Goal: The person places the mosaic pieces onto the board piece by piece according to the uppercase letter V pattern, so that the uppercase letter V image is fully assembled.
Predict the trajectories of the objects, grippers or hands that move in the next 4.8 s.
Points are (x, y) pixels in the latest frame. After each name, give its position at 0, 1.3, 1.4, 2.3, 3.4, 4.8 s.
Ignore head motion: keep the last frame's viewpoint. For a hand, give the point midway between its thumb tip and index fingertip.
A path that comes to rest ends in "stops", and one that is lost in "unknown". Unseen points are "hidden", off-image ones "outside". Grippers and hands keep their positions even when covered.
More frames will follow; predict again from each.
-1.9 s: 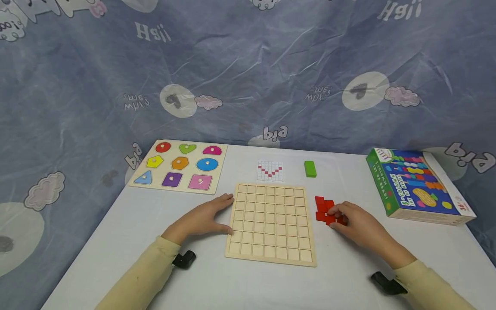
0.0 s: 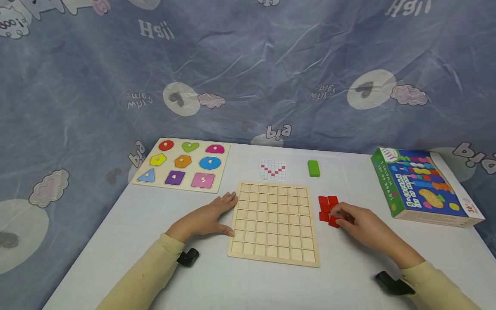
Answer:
red square mosaic tile: (334, 221) (305, 221) (302, 222) (282, 231) (272, 239) (272, 239)
right hand: (340, 220) (310, 220) (308, 220) (289, 231) (280, 239) (277, 241)

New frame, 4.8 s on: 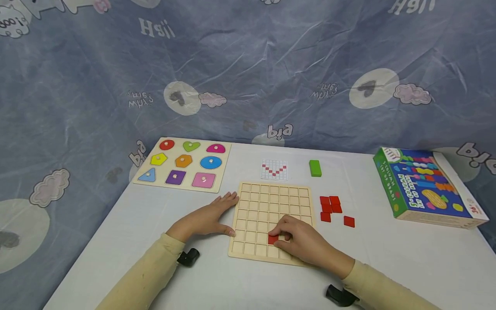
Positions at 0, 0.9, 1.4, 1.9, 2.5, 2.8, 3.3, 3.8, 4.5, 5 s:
right hand: (278, 241) (285, 238) (297, 235) (317, 225) (329, 217) (329, 218) (329, 219) (329, 220) (329, 222) (329, 218)

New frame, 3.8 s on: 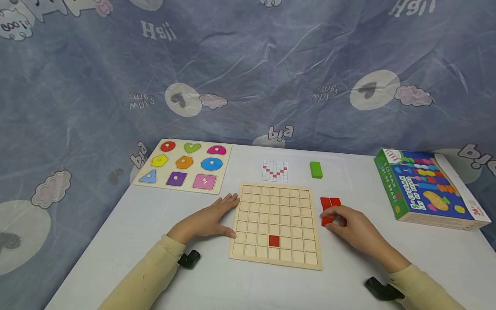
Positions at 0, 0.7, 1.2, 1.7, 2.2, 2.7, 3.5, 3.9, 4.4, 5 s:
red square mosaic tile: (326, 221) (326, 222) (324, 220) (319, 220) (309, 222) (299, 223) (279, 226) (272, 227) (267, 228) (263, 227)
right hand: (330, 222) (330, 224) (330, 220) (325, 220) (316, 222) (304, 224) (285, 227) (278, 228) (273, 228) (268, 229)

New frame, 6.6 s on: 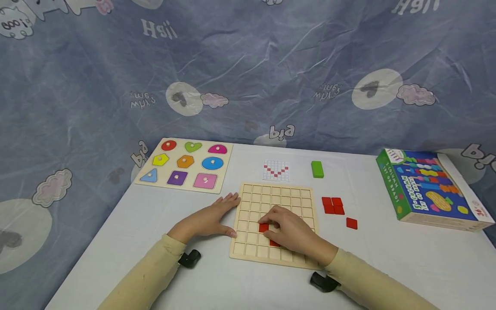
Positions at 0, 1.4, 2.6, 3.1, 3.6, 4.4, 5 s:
red square mosaic tile: (352, 223) (352, 223) hidden (352, 222) (341, 224) (334, 225) (332, 226)
right hand: (267, 229) (297, 229) (343, 220) (354, 223) (345, 226) (338, 228) (336, 226)

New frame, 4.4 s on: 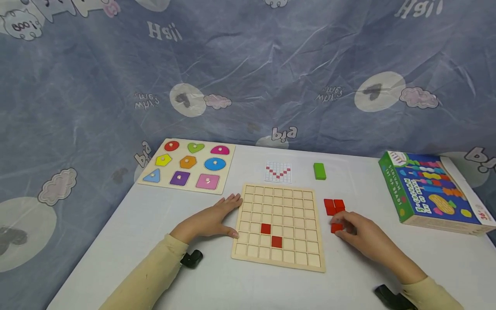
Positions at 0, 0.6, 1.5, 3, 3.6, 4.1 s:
red square mosaic tile: (336, 227) (334, 228) (326, 222) (300, 224) (287, 222) (274, 219)
right hand: (340, 230) (338, 228) (334, 222) (307, 224) (294, 222) (281, 218)

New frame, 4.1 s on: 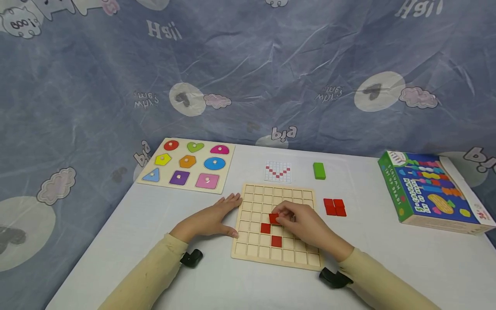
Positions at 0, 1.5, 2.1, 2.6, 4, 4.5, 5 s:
red square mosaic tile: (274, 219) (256, 216) stops
right hand: (280, 218) (262, 216) (260, 217) (260, 217) (279, 216) (295, 215) (313, 214)

